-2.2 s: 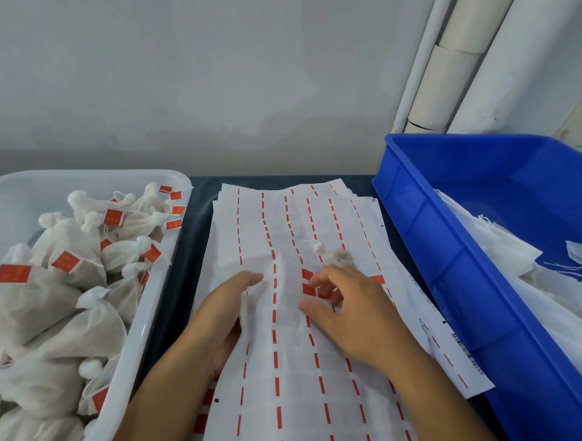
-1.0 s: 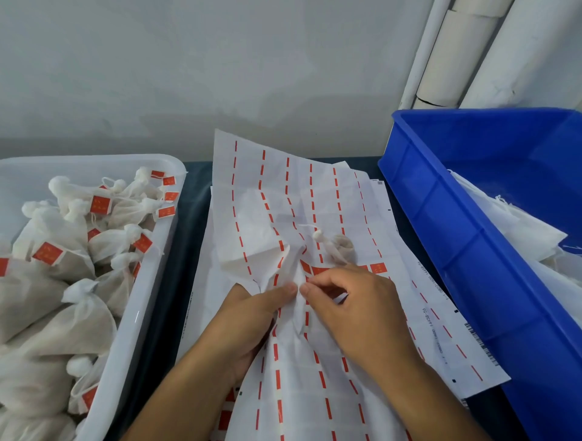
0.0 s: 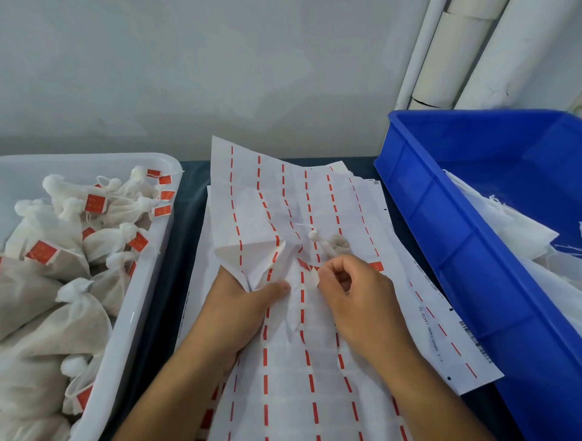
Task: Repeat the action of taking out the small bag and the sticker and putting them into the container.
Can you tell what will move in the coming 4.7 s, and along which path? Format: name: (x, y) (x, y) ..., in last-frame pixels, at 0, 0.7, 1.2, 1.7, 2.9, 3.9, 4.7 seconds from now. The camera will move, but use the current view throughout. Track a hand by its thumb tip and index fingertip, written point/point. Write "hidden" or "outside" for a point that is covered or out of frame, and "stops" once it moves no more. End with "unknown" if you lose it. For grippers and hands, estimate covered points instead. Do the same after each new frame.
small white drawstring bag: (335, 246) (335, 246) (335, 246) (330, 247) (297, 323) (303, 324) (305, 325)
small red sticker: (315, 268) (326, 243) (372, 220) (363, 225) (299, 274) (303, 270) (308, 256)
left hand: (290, 273)/(265, 253) (266, 265)/(250, 224) (330, 224)/(326, 202) (333, 216)/(335, 204) (300, 274)/(303, 247) (310, 279)/(298, 238) (315, 268)/(312, 259)
right hand: (318, 264)/(323, 279) (344, 239)/(332, 246) (371, 231)/(375, 230) (372, 232)/(371, 225) (310, 267)/(319, 259) (318, 262)/(316, 259) (326, 254)/(331, 250)

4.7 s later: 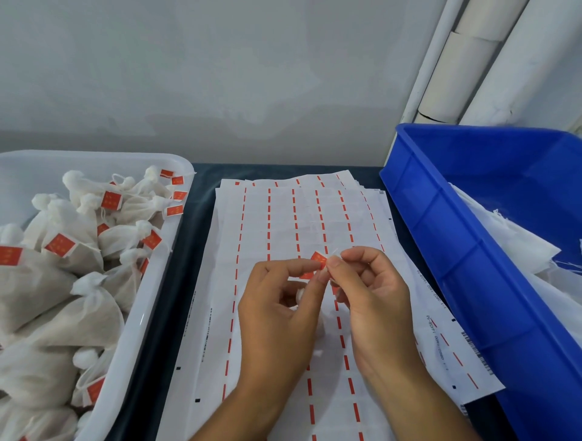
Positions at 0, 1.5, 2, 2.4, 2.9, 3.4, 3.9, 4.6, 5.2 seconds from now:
small white drawstring bag: (317, 326) (195, 214) hidden hidden hidden hidden hidden hidden hidden
small red sticker: (318, 260) (188, 114) hidden hidden hidden hidden hidden hidden hidden
small white drawstring bag: hidden hidden hidden hidden hidden hidden hidden (470, 111) (289, 257)
left hand: (323, 272)/(321, 263) (291, 269)/(277, 255) unknown
right hand: (334, 259)/(339, 256) (195, 132)/(191, 138) unknown

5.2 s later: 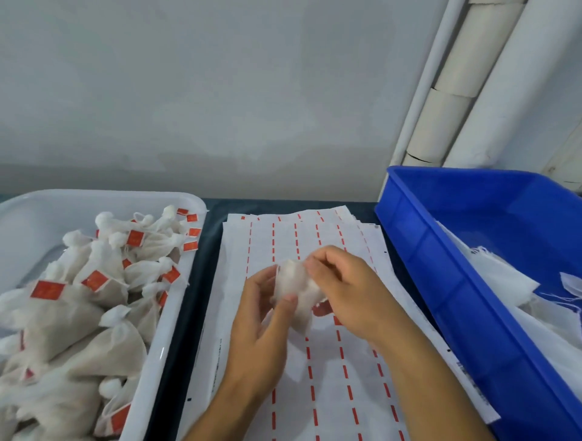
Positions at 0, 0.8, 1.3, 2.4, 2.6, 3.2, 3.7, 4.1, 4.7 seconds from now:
small white drawstring bag: (296, 291) (317, 339) (320, 333) (319, 318) (338, 319) (284, 300) (259, 298) (260, 297) (289, 313)
left hand: (296, 294)/(286, 269) (316, 318)/(307, 283) (319, 312)/(326, 316) (336, 327)/(326, 295) (312, 304)/(335, 331) (307, 302)/(317, 311) (263, 292)/(273, 302) (272, 304)/(295, 307) (314, 329)/(296, 352)
right hand: (308, 258)/(302, 268) (314, 292)/(311, 293) (326, 282)/(317, 273) (363, 258)/(346, 248) (351, 265)/(333, 255) (285, 321)/(285, 311) (295, 316)/(295, 311) (303, 302)/(304, 301) (302, 306)/(304, 298)

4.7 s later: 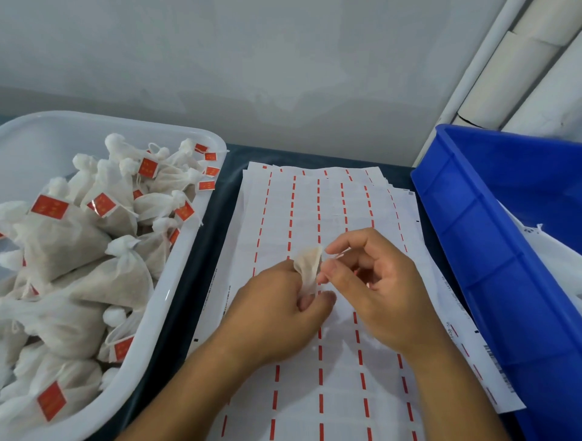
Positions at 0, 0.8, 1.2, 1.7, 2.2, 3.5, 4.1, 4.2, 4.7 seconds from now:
small white drawstring bag: (308, 268) (331, 294) (332, 298) (300, 283) (308, 286) (335, 273) (331, 283) stops
left hand: (333, 289)/(310, 309) (326, 270)/(345, 306) (322, 253)/(323, 305) (296, 238)/(319, 280) (303, 237)/(335, 284) (321, 248)/(321, 250) (319, 261)/(313, 249) (319, 261)/(317, 252) (325, 261)/(319, 265)
right hand: (326, 262)/(328, 253) (330, 264)/(322, 241) (324, 277)/(328, 270) (313, 286)/(304, 267) (314, 289)/(305, 266) (338, 246)/(319, 252) (328, 249)/(310, 258) (329, 244)/(312, 257) (329, 244)/(317, 254)

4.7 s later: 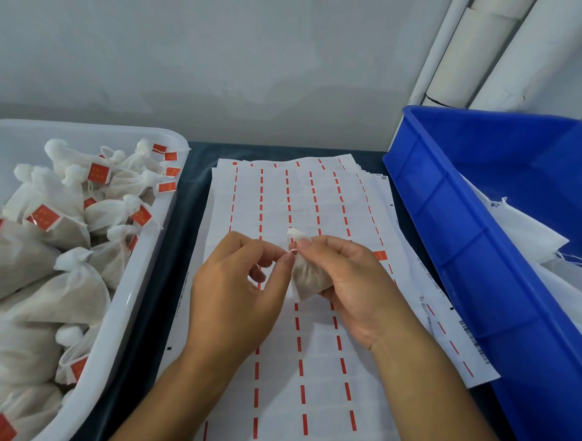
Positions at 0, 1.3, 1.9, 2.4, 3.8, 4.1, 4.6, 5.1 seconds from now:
white sticker backing sheet with red marks: (301, 270) (301, 270) (301, 270) (301, 270) (312, 275) (314, 274) (312, 273) (306, 273)
small white drawstring bag: (308, 272) (299, 279) (283, 273) (238, 282) (274, 254) stops
left hand: (293, 254)/(289, 258) (250, 238)/(268, 259) (242, 228)/(268, 233) (228, 216)/(246, 212) (372, 293)/(334, 282) (365, 293)/(330, 286) (358, 282)/(330, 279) (357, 279)/(342, 253)
right hand: (297, 236)/(287, 248) (282, 244)/(283, 242) (294, 244)/(289, 231) (375, 244)/(390, 234) (380, 245)/(371, 236) (364, 264)/(359, 247) (355, 263)/(356, 245) (350, 265)/(351, 245)

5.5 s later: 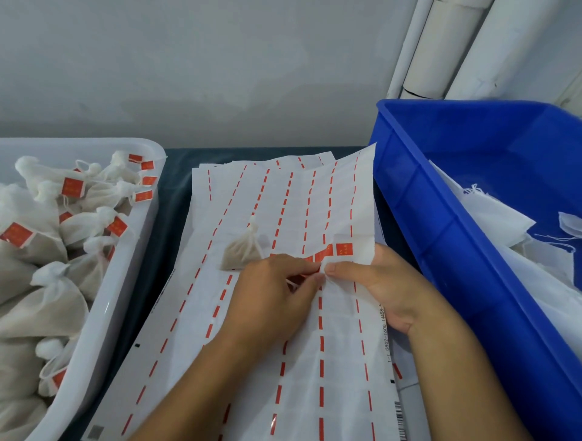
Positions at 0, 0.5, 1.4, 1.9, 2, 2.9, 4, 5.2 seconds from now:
small white drawstring bag: (242, 249) (242, 249) (242, 249) (242, 249) (242, 249) (265, 266) hidden hidden
small red sticker: (309, 272) (315, 272) (288, 250) (288, 238) (292, 233) (307, 227) (277, 261) (312, 240)
left hand: (325, 272)/(324, 259) (319, 268)/(316, 276) (300, 252)/(295, 247) (278, 240)/(264, 221) (273, 240)/(246, 207) (280, 247)/(286, 227) (294, 255)/(283, 199) (305, 264)/(307, 249)
right hand: (326, 262)/(321, 243) (326, 261)/(326, 243) (343, 229)/(359, 200) (301, 237)/(305, 236) (302, 234)/(312, 230) (319, 229)/(326, 224) (291, 260)/(309, 248) (318, 237)/(310, 238)

